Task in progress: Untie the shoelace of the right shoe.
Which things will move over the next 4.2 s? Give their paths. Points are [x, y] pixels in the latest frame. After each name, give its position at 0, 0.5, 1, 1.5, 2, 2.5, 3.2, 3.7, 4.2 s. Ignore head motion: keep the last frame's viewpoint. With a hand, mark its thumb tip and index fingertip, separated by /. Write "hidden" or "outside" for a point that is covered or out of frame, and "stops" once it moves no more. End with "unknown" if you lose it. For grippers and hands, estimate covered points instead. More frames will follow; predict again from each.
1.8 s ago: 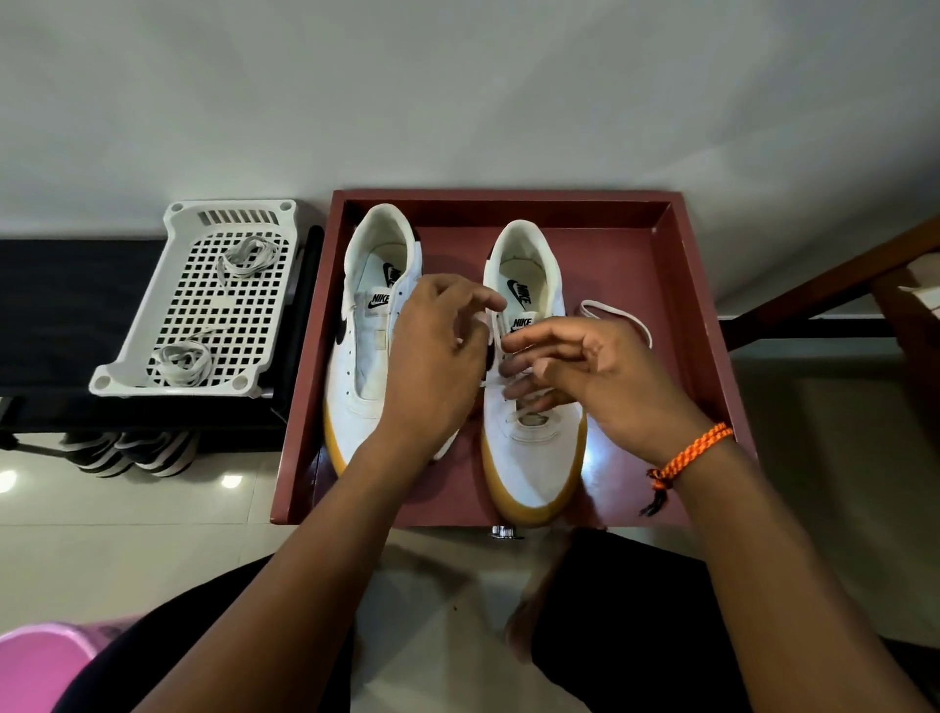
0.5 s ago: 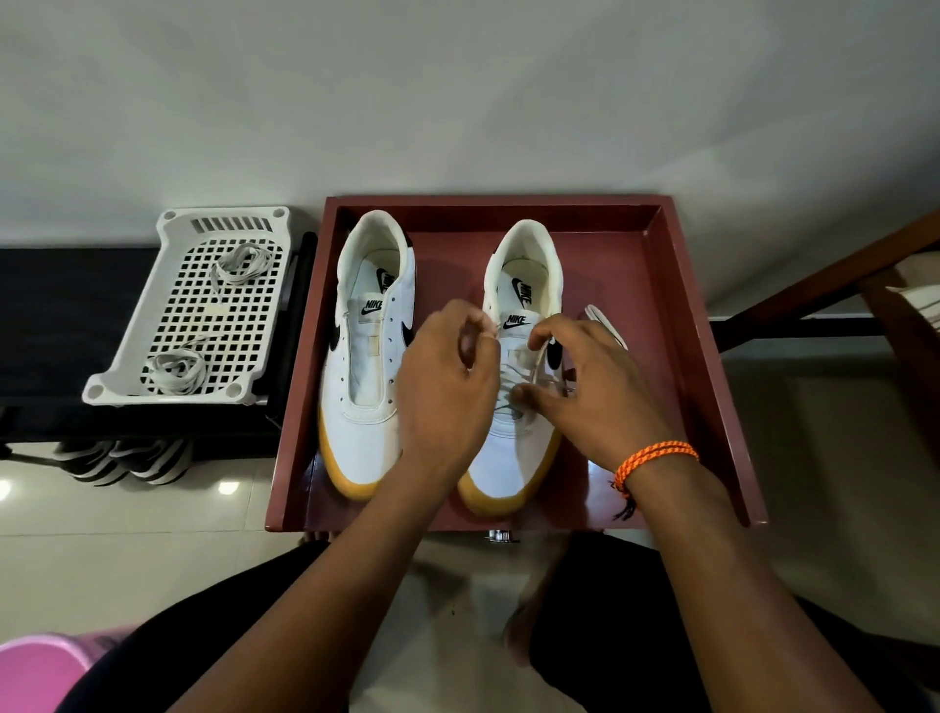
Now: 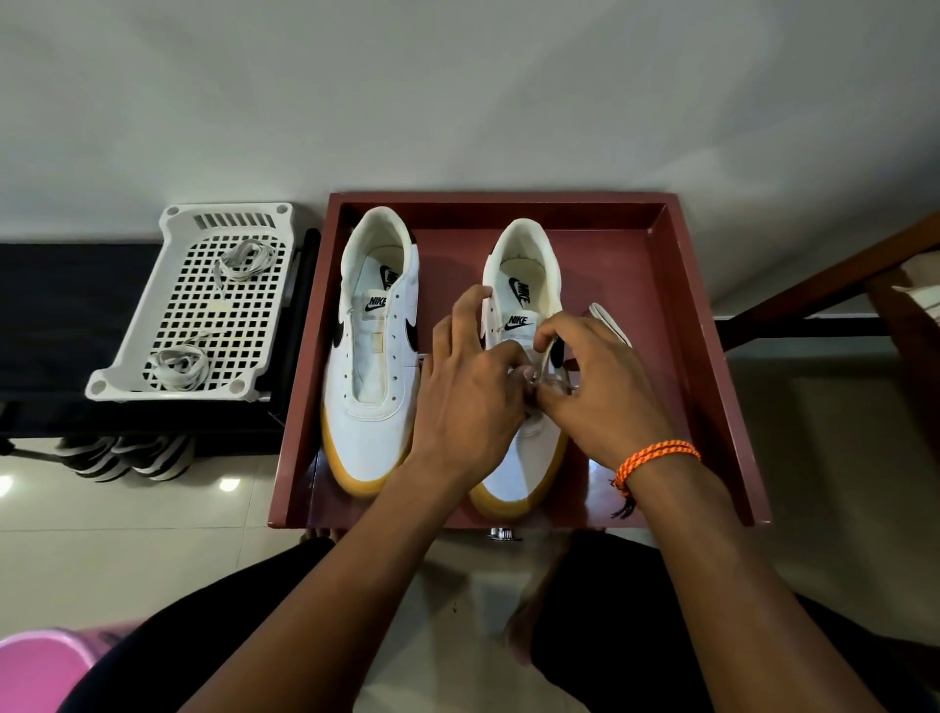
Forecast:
left hand: [519, 368]/[519, 366] [518, 346]/[519, 358] [521, 361]/[530, 355] [488, 328]/[496, 333] [524, 367]/[527, 368] [528, 370]/[529, 370] [527, 373]/[525, 370] [507, 308]/[509, 310] [505, 318]/[505, 332]

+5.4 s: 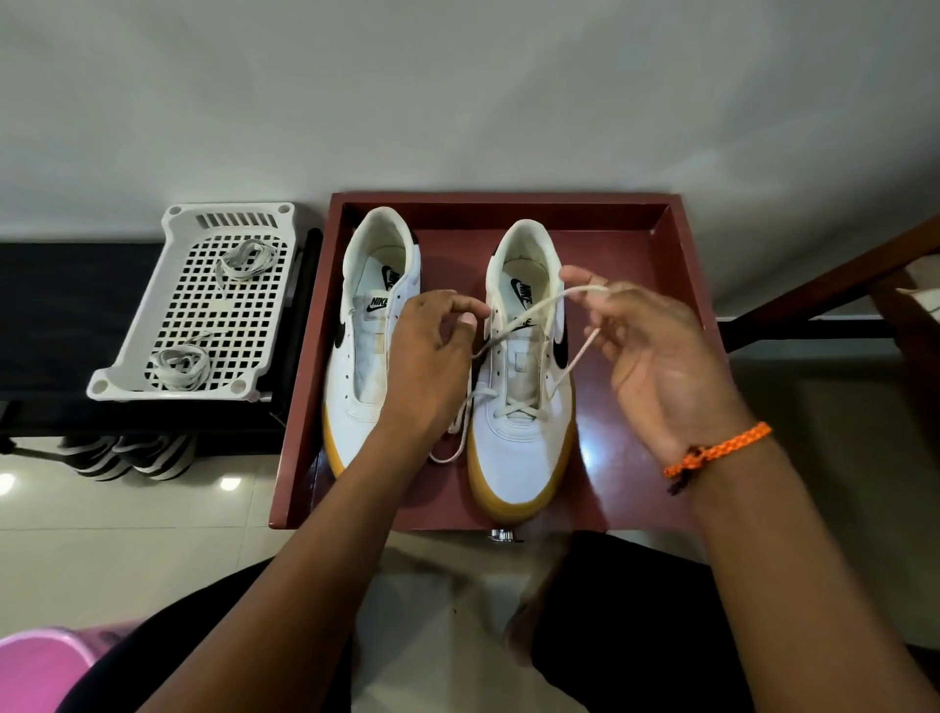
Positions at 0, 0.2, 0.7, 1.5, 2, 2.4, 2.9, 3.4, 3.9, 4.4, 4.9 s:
white shoelace: [576, 294] [671, 279] [557, 410] [557, 410] [506, 402] [528, 392] [525, 398] [502, 397] [535, 391] [537, 390] [514, 398]
left hand: [462, 312]/[486, 311] [464, 314]/[490, 313] [483, 328]/[485, 335] [514, 352]/[486, 353] [487, 359]/[483, 356] [497, 358]/[493, 357] [495, 352]/[491, 351] [494, 354]/[488, 353] stops
right hand: [592, 294]/[589, 306] [736, 236]/[734, 217] [613, 334]/[618, 315] [568, 347]/[555, 332] [520, 394]/[521, 418] [545, 351]/[537, 364] [534, 387]/[535, 398] [515, 386]/[516, 402] [581, 331]/[550, 321] [571, 351]/[562, 362] [535, 379]/[526, 397]

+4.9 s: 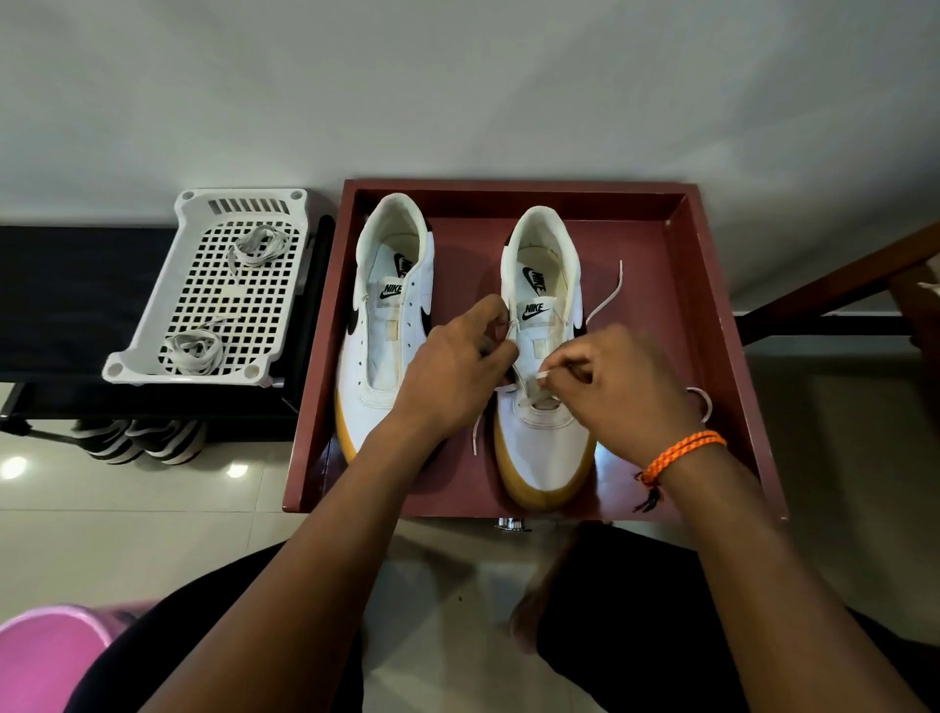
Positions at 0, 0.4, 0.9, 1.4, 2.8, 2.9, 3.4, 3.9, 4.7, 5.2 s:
white shoelace: [538, 382] [519, 385] [523, 388] [535, 382] [532, 388] [545, 382] [592, 365] [558, 351] [573, 322] [533, 387]
left hand: [507, 341]/[498, 344] [508, 340]/[504, 338] [507, 342]/[501, 340] [511, 344]/[505, 341] [504, 347]/[503, 344] [503, 346]/[502, 344] [517, 332]/[514, 315] [545, 345]/[545, 354] [562, 332]/[574, 352] [490, 352]/[486, 350]
right hand: [550, 368]/[539, 386] [533, 379]/[527, 396] [536, 377]/[519, 381] [547, 369]/[523, 366] [546, 375]/[540, 391] [559, 356]/[566, 378] [634, 340]/[633, 288] [550, 377]/[549, 360] [587, 310]/[573, 310] [568, 345]/[552, 324]

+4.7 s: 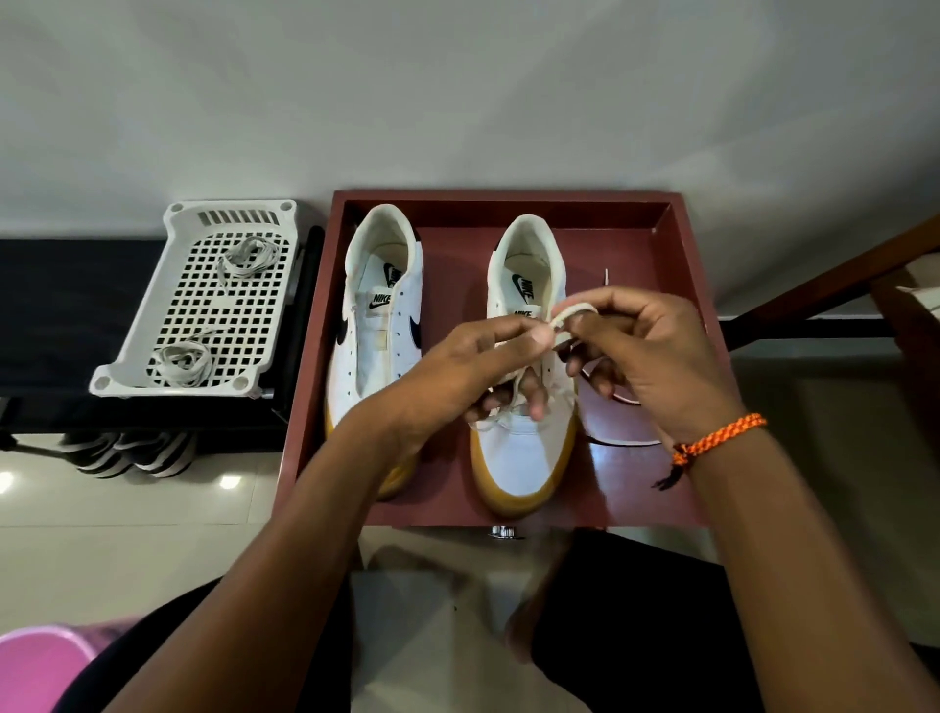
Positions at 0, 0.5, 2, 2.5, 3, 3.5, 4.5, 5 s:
white shoelace: [558, 331] [522, 395] [533, 368] [526, 358] [537, 381] [513, 348] [535, 368] [542, 383]
left hand: [548, 341]/[560, 361] [479, 361]/[475, 358] [521, 337]/[522, 327] [517, 339]/[515, 349] [563, 368]/[547, 382] [494, 336]/[511, 329] [525, 349]/[525, 363] [533, 380]/[540, 372]
right hand: [572, 319]/[559, 318] [556, 353]/[539, 332] [539, 399]/[536, 317] [535, 400]/[534, 319] [538, 387]/[531, 314] [535, 398]/[533, 322] [541, 389]/[548, 339] [536, 383]/[540, 332]

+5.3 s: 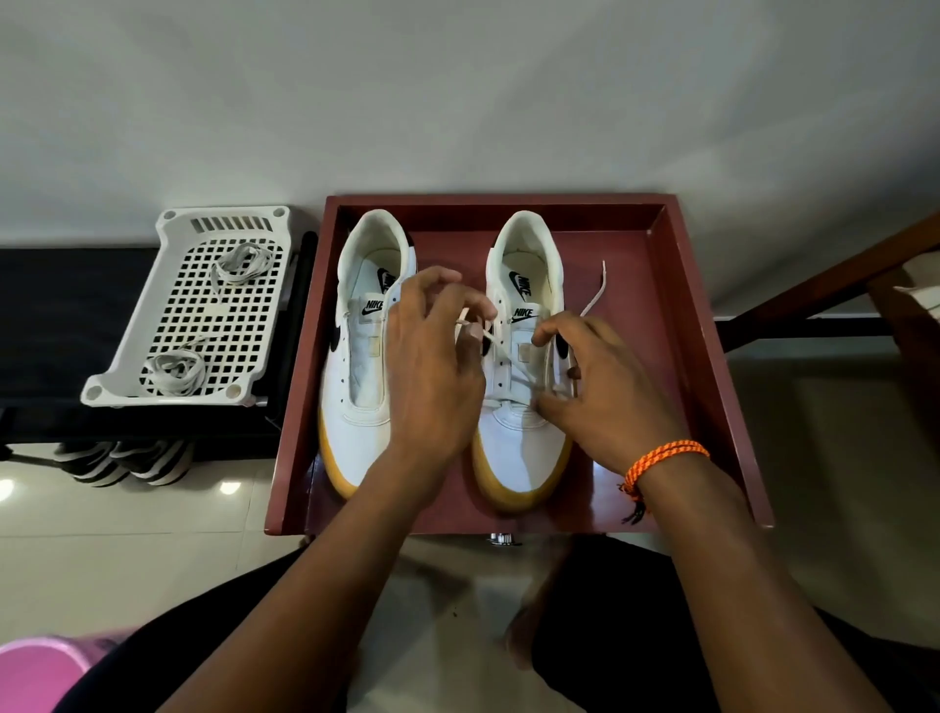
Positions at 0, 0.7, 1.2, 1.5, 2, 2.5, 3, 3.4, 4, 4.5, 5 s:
white shoelace: [504, 353] [527, 370] [532, 387] [499, 356] [495, 356] [497, 375] [502, 342] [490, 377] [655, 297] [614, 389] [491, 334]
left hand: [473, 319]/[489, 317] [520, 353]/[526, 353] [527, 384]/[525, 385] [465, 315]/[487, 315] [454, 320]/[478, 307] [486, 316]/[492, 327] [461, 297]/[480, 320] [453, 331]/[475, 294] [466, 325]/[494, 314] [516, 369]/[505, 369] [501, 321]/[511, 288]
right hand: [534, 398]/[537, 344] [534, 394]/[547, 348] [528, 388]/[543, 345] [534, 398]/[548, 351] [535, 401]/[546, 353] [532, 398]/[546, 350] [535, 400]/[547, 350] [512, 402]/[523, 398] [768, 225]/[762, 199] [670, 279]/[658, 287] [526, 337]/[510, 340]

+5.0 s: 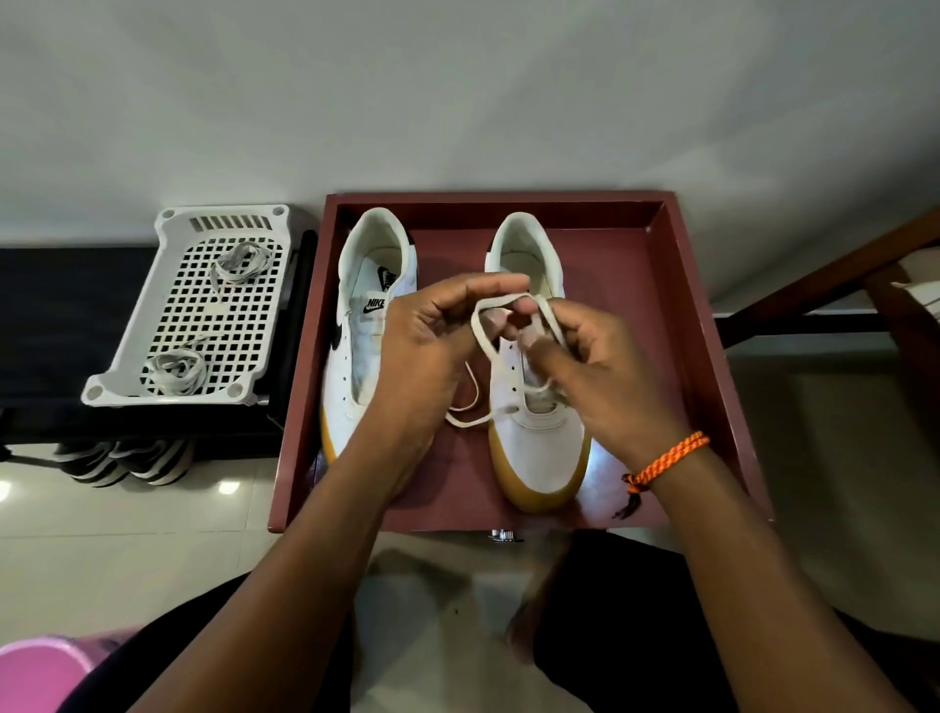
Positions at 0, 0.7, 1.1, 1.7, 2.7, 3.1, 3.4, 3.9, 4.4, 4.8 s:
white shoelace: [492, 331] [501, 403] [525, 410] [533, 395] [510, 402] [550, 391] [516, 393] [509, 397] [567, 352] [543, 356]
white Nike sneaker: [532, 363] [529, 363] [526, 362] [530, 360] [519, 359] [517, 359] stops
left hand: [502, 318]/[512, 286] [518, 362]/[494, 389] [512, 363]/[492, 386] [504, 360]/[492, 382] [484, 359]/[467, 380] stops
right hand: [526, 334]/[511, 337] [516, 409]/[525, 394] [515, 436]/[569, 422] [542, 362]/[530, 365] [509, 402]/[518, 406] [572, 362]/[555, 350] [529, 388]/[521, 393] [528, 386]/[518, 382] [516, 385]/[511, 386] [540, 364]/[519, 356]

